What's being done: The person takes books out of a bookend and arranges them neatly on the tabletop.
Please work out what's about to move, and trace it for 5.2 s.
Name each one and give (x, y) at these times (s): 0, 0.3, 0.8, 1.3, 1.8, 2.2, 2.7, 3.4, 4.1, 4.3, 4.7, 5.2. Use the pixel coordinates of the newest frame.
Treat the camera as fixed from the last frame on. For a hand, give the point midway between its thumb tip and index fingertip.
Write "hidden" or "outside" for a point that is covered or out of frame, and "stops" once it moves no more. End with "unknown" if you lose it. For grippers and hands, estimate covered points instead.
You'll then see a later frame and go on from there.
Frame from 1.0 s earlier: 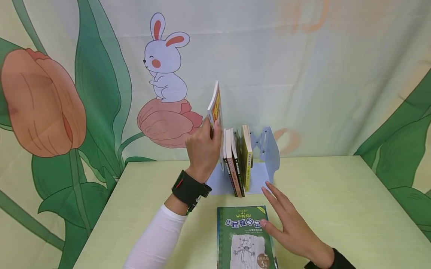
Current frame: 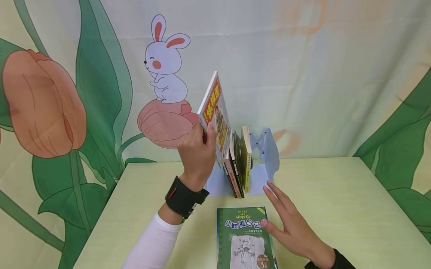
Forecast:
light blue book with red and yellow title: (216, 118) (215, 123) (217, 133) (221, 144) (225, 154) (229, 165) (236, 176) (242, 193) (243, 200) (243, 202) (244, 202) (244, 196)
left hand: (206, 126) (202, 128) (203, 137) (207, 147) (208, 156) (212, 164) (217, 171) (217, 175) (213, 175) stops
right hand: (253, 196) (254, 194) (255, 186) (254, 180) (254, 175) (256, 172) (257, 171) (256, 175) (254, 181) (255, 180) (256, 181) (258, 179)

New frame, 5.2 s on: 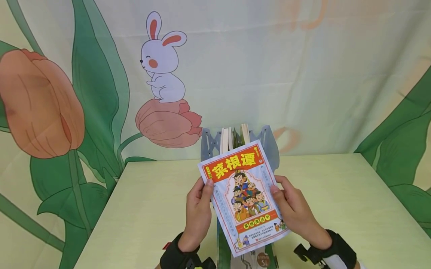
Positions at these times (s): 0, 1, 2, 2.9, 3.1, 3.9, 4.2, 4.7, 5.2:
light blue book with red and yellow title: (243, 197) (249, 191) (245, 199) (247, 212) (247, 217) (248, 227) (246, 231) (246, 236) (246, 239)
left hand: (211, 172) (215, 186) (212, 190) (214, 200) (215, 203) (216, 212) (216, 215) (217, 220) (217, 223)
right hand: (258, 180) (264, 176) (261, 186) (260, 196) (259, 198) (257, 209) (256, 212) (256, 217) (254, 220)

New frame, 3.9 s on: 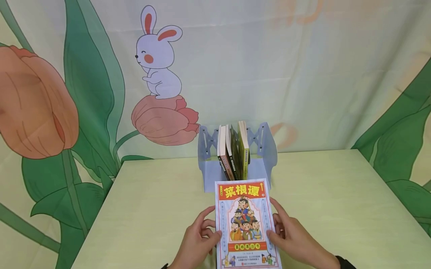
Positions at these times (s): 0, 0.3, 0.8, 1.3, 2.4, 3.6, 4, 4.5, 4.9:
light blue book with red and yellow title: (246, 223) (245, 227) (244, 233) (244, 235) (243, 239) stops
left hand: (214, 209) (214, 212) (215, 217) (215, 220) (215, 224) (216, 220) (219, 220) (223, 218) (222, 209)
right hand: (255, 205) (255, 208) (254, 214) (253, 217) (253, 219) (251, 220) (248, 221) (248, 218) (248, 214)

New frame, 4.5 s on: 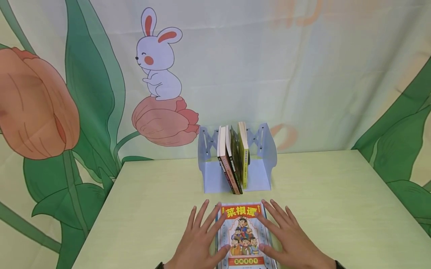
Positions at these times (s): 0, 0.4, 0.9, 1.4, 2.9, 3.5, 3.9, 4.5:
left hand: (223, 218) (222, 210) (225, 200) (225, 187) (215, 160) (216, 158) stops
right hand: (248, 218) (248, 214) (249, 210) (248, 208) (249, 204) stops

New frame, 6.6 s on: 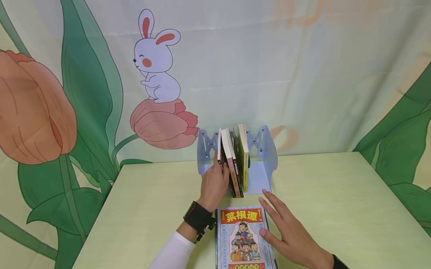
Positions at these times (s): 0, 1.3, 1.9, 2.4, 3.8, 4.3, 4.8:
dark green illustrated detective book: (220, 158) (217, 150) (216, 146) (215, 143) (212, 136) (210, 133) (208, 130)
left hand: (217, 154) (211, 147) (208, 143) (207, 141) (207, 142) (206, 140) (203, 141)
right hand: (250, 206) (248, 206) (247, 204) (247, 204) (242, 200) (242, 200) unknown

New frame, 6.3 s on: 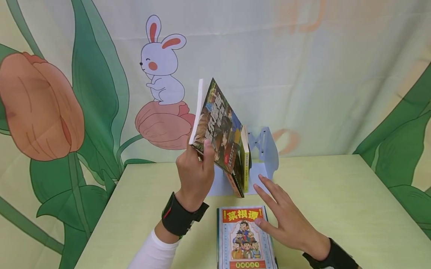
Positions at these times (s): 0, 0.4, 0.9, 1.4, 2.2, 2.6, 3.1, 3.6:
dark green illustrated detective book: (217, 128) (215, 136) (220, 151) (225, 163) (232, 182) (236, 191) (240, 198) (241, 207)
left hand: (203, 141) (201, 148) (204, 158) (208, 169) (211, 181) (212, 185) (213, 188) (214, 191)
right hand: (246, 196) (250, 192) (252, 187) (254, 185) (254, 186) (254, 185) stops

